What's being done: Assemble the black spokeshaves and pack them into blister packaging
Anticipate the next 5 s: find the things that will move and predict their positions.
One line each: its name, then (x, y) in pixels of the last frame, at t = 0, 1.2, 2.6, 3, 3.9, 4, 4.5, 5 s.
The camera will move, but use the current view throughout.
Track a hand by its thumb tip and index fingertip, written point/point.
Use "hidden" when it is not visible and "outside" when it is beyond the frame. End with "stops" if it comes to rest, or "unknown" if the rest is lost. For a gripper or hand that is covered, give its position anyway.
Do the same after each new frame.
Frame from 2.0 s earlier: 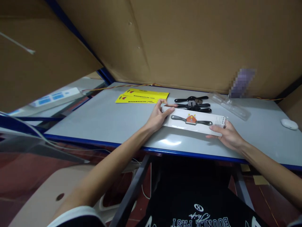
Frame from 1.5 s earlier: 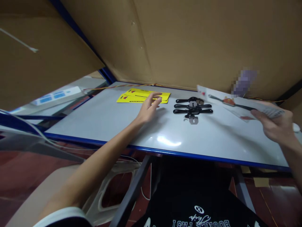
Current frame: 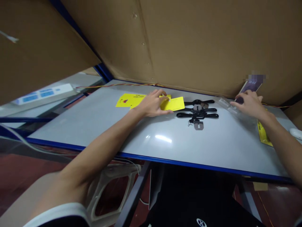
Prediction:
yellow backing card: (158, 105) (154, 109) stops
slotted steel blade: (199, 125) (199, 125) (199, 125) (198, 127) (193, 108) (193, 106) (197, 109) (197, 110)
left hand: (173, 113)/(170, 100) (188, 126)/(195, 120) (185, 122)/(184, 123) (185, 122)/(183, 122) (193, 103)/(188, 110) (193, 103)/(188, 108) (189, 117)/(189, 116) (189, 117)/(190, 117)
right hand: (231, 100)/(236, 101) (216, 127)/(213, 116) unknown

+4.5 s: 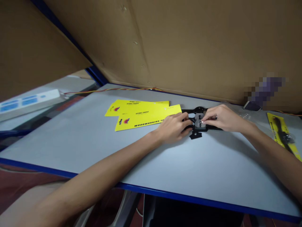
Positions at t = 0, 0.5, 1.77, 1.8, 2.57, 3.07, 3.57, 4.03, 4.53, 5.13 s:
black spokeshave: (199, 127) (199, 127) (198, 127) (198, 128) (202, 128) (200, 128) (200, 130) (200, 135) stops
black cap iron: (196, 136) (196, 136) (197, 137) (197, 137) (201, 125) (200, 127) (200, 129) (200, 133) (199, 131) hidden
small silver thumbscrew: hidden hidden hidden hidden hidden hidden hidden (201, 152) (203, 147) (201, 132)
left hand: (190, 127)/(190, 125) (190, 127)/(191, 126) (195, 139)/(193, 136) (194, 138)/(193, 136) (201, 125)/(200, 123) (195, 125)/(194, 121) (190, 132)/(189, 130) (191, 137)/(191, 134) (197, 134)/(197, 127) (197, 132)/(197, 129)
right hand: (204, 121)/(203, 125) (205, 124)/(202, 129) (202, 128)/(202, 134) (202, 127)/(202, 133) (207, 123)/(206, 127) (205, 124)/(208, 127) (205, 119)/(201, 119) (205, 130)/(205, 132) (207, 144)/(207, 150) (203, 131)/(203, 135)

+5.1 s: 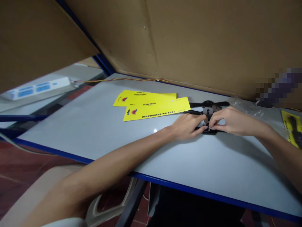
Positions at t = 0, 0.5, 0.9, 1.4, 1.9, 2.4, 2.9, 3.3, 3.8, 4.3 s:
left hand: (205, 127)/(204, 124) (204, 132)/(203, 125) stops
right hand: (211, 127)/(211, 131) (213, 127)/(209, 133) (212, 126)/(214, 132) (211, 126)/(212, 132) (211, 125)/(214, 130) (215, 126)/(217, 132) (211, 125)/(210, 128) (212, 128)/(216, 133) (209, 128)/(208, 126) (211, 126)/(214, 130)

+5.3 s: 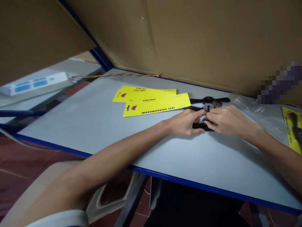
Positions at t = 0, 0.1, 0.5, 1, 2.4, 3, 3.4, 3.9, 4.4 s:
yellow backing card: (157, 105) (157, 105) (157, 105) (157, 105) (157, 105) (157, 105) (157, 105) (156, 107) (157, 86)
black spokeshave: (207, 126) (208, 126) (207, 125) (206, 125) (212, 125) (203, 120) (230, 106) (227, 105) (226, 116)
clear plastic blister shell: (253, 110) (253, 110) (253, 110) (253, 110) (258, 97) (206, 121) (232, 104) (230, 104) (228, 119)
left hand: (203, 130)/(204, 121) (204, 131)/(204, 121) (204, 129)/(199, 126) (202, 129)/(196, 126) (200, 122)/(201, 123) (182, 86)/(177, 74) (175, 93)/(168, 95) (183, 104)/(175, 97) (171, 87)/(173, 87)
right hand: (208, 120)/(211, 122) (208, 119)/(211, 121) (214, 122)/(213, 125) (216, 123)/(211, 128) (248, 98)/(251, 94) (199, 126)/(191, 113) (217, 94)/(222, 103) (223, 90)/(225, 98) (213, 105)/(223, 115)

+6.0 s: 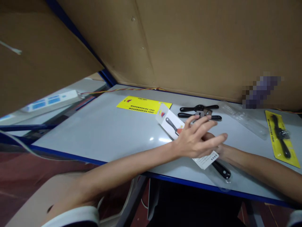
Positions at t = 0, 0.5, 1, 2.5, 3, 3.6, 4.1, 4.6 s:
yellow backing card: (186, 137) (241, 153) (292, 141) (273, 134) stops
black spokeshave: (203, 151) (258, 147) (295, 144) (273, 133) stops
black spokeshave: (200, 117) (200, 117) (200, 117) (192, 123) (198, 124) (197, 127) (198, 129) (196, 130)
clear plastic blister shell: (203, 153) (244, 155) (293, 142) (274, 134) stops
slotted steel blade: (199, 114) (199, 114) (199, 114) (196, 116) (199, 119) (196, 122) (194, 125) (194, 125)
left hand: (214, 147)/(226, 137) (236, 222)/(233, 203) (176, 110)/(173, 114) (199, 115)/(192, 107) (200, 126)/(198, 115) (195, 126)/(198, 124) (194, 132)/(196, 127) (194, 133)/(194, 130)
right hand: (186, 134)/(176, 134) (227, 135)/(216, 120) (261, 120)/(266, 116) (196, 120)/(191, 114) (203, 118)/(203, 120) (201, 126)/(199, 130) (203, 128)/(203, 133) (200, 127)/(197, 131)

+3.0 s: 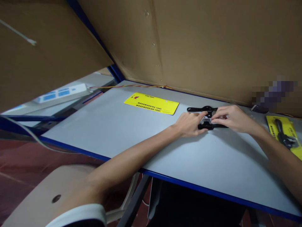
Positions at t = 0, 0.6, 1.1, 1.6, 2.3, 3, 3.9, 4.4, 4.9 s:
black spokeshave: (207, 126) (206, 129) (206, 132) (204, 132) stops
slotted steel blade: (206, 121) (203, 124) (201, 127) stops
left hand: (206, 129)/(204, 116) (202, 128)/(205, 125) (200, 134)/(202, 129) (200, 135)/(199, 131) (202, 133)/(200, 130) (201, 130)/(197, 132) (201, 132)/(200, 131) (202, 132)/(204, 129) (201, 132)/(199, 132)
right hand: (211, 120)/(210, 122) (208, 128)/(205, 132) (209, 130)/(209, 135) (207, 130)/(204, 134) (206, 133)/(208, 134) (207, 128)/(208, 132) (205, 131)/(209, 131) (210, 132)/(213, 138) (207, 127)/(209, 130)

